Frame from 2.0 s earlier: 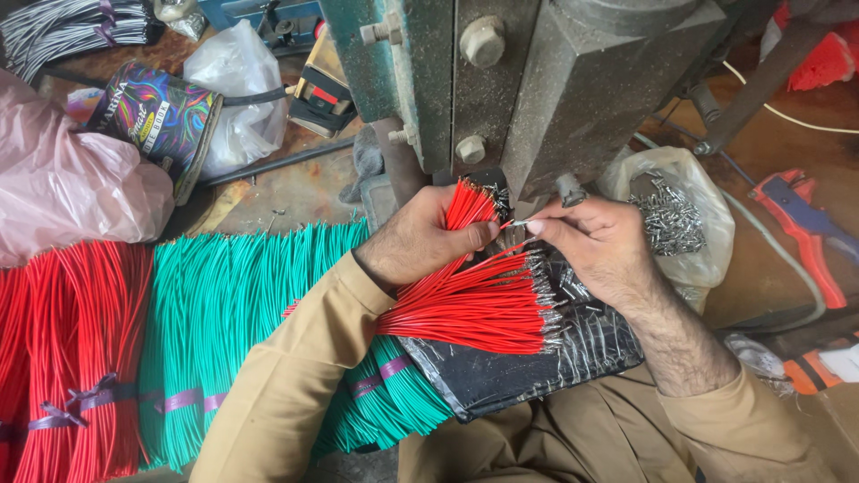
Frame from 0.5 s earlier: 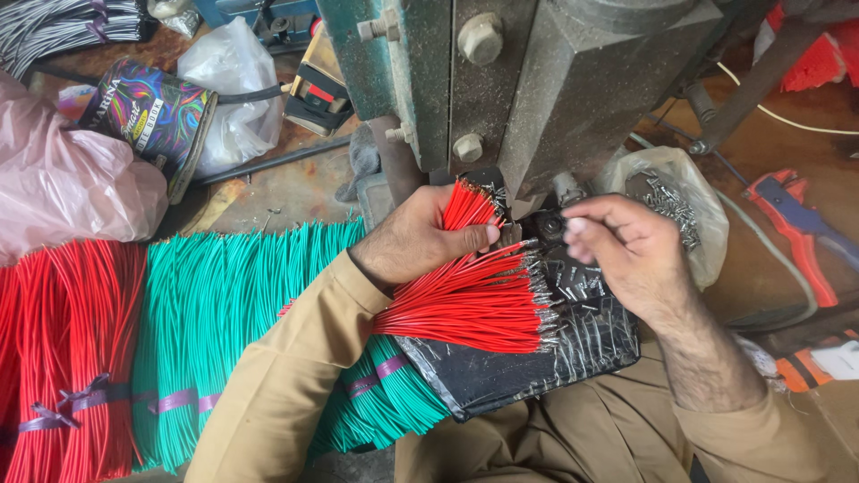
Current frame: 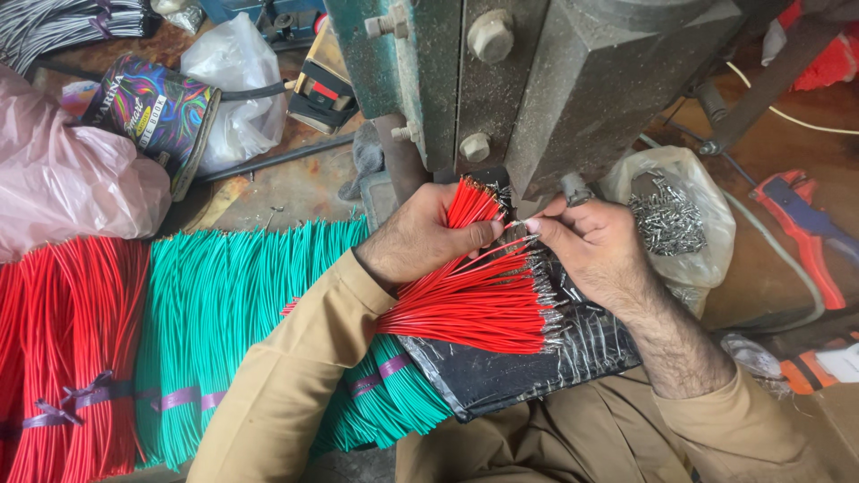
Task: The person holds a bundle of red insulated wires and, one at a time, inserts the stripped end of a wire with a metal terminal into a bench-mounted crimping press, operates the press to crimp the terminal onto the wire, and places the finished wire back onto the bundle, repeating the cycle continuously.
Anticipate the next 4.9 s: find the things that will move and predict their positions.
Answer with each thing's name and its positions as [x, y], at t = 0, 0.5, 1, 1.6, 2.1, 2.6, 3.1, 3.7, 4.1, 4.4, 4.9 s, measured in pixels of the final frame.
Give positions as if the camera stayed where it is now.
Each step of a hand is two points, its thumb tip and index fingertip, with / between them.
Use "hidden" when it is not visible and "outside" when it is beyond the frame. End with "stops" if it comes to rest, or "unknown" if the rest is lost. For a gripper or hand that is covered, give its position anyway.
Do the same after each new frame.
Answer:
small metal terminal: hidden hidden hidden hidden hidden hidden hidden hidden hidden [570, 235] [518, 222]
right hand: [536, 225]/[531, 222] [545, 236]/[540, 227] [581, 271]/[578, 259] [537, 224]/[534, 220] [539, 233]/[534, 224] [581, 267]/[578, 253] [547, 225]/[542, 218] [539, 230]/[537, 226] [569, 285]/[569, 269] [574, 243]/[569, 233] [536, 227]/[533, 223]

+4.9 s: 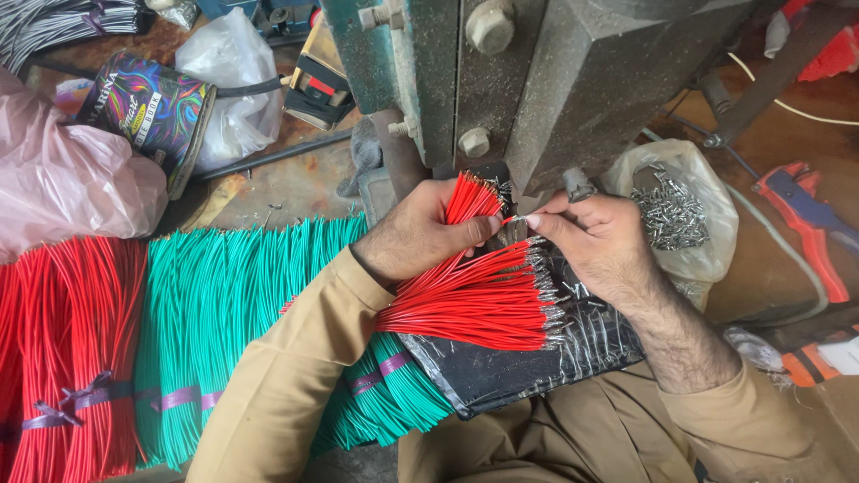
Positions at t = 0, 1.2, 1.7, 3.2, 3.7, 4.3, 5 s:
small metal terminal: hidden [593, 233] [518, 219] hidden hidden hidden hidden
right hand: [537, 222]/[534, 218] [604, 247]/[601, 238] [537, 220]/[534, 215] [540, 220]/[536, 214] [541, 230]/[535, 221] [575, 263]/[578, 252] [538, 222]/[537, 221]

